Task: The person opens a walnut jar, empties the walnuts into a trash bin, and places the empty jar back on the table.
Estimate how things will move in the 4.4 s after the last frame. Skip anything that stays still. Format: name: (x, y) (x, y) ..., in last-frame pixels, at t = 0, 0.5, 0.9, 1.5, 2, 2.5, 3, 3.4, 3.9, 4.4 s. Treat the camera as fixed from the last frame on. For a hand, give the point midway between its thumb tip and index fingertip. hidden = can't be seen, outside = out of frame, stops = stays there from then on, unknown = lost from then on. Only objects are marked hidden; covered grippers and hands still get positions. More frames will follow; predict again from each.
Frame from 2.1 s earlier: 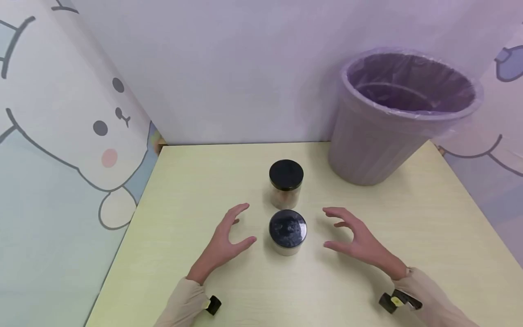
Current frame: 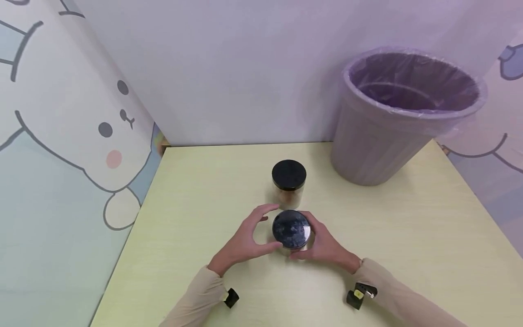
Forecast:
clear plastic jar: (293, 243) (296, 237) (303, 234) (303, 235) (302, 233) (303, 231) (305, 234) stops
black jar lid: (292, 229) (291, 228) (289, 230) (284, 233) (280, 231) (282, 227) (283, 231) (283, 233) stops
left hand: (281, 228) (287, 232) (295, 237) (291, 240) (289, 236) (289, 229) (289, 243) (287, 247) (290, 239) (290, 244)

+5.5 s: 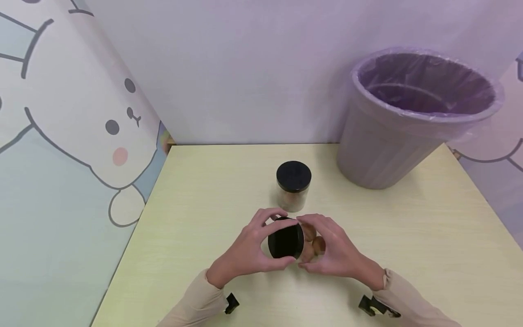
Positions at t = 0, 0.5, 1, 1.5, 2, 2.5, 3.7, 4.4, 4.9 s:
left hand: (297, 245) (296, 246) (294, 254) (294, 251) (295, 244) (293, 255) (295, 256) (294, 254) (295, 249)

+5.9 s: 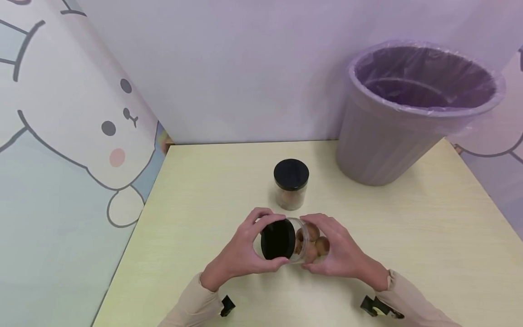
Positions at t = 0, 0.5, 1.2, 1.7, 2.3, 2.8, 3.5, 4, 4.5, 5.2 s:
clear plastic jar: (307, 242) (309, 239) (313, 237) (317, 234) (324, 229) (332, 224) (344, 216) (358, 207) (377, 201) (409, 190)
black jar lid: (278, 239) (271, 236) (266, 236) (264, 235) (264, 238) stops
bunch of walnuts: (311, 243) (312, 241) (317, 239) (323, 236) (329, 231) (337, 226) (349, 218) (362, 209) (378, 204) (413, 192)
left hand: (286, 243) (281, 238) (275, 238) (274, 239) (273, 242) (273, 242) (274, 242) (275, 231) (273, 204) (278, 169)
right hand: (303, 246) (307, 243) (313, 241) (319, 238) (327, 234) (335, 228) (348, 220) (362, 212) (383, 207) (418, 197)

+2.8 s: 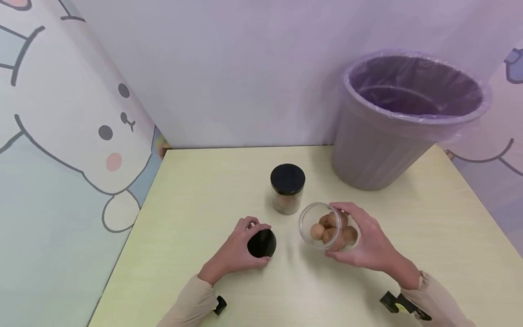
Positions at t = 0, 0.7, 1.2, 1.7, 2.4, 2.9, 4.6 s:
clear plastic jar: (328, 228) (340, 220) (353, 211) (372, 205) (403, 194) (423, 183) hidden
bunch of walnuts: (333, 231) (345, 222) (357, 213) (373, 208) (406, 196) (426, 185) hidden
left hand: (270, 247) (271, 247) (272, 236) (270, 208) (275, 174) (286, 151) (352, 108)
right hand: (332, 232) (344, 225) (357, 217) (377, 211) (411, 202) (433, 192) unknown

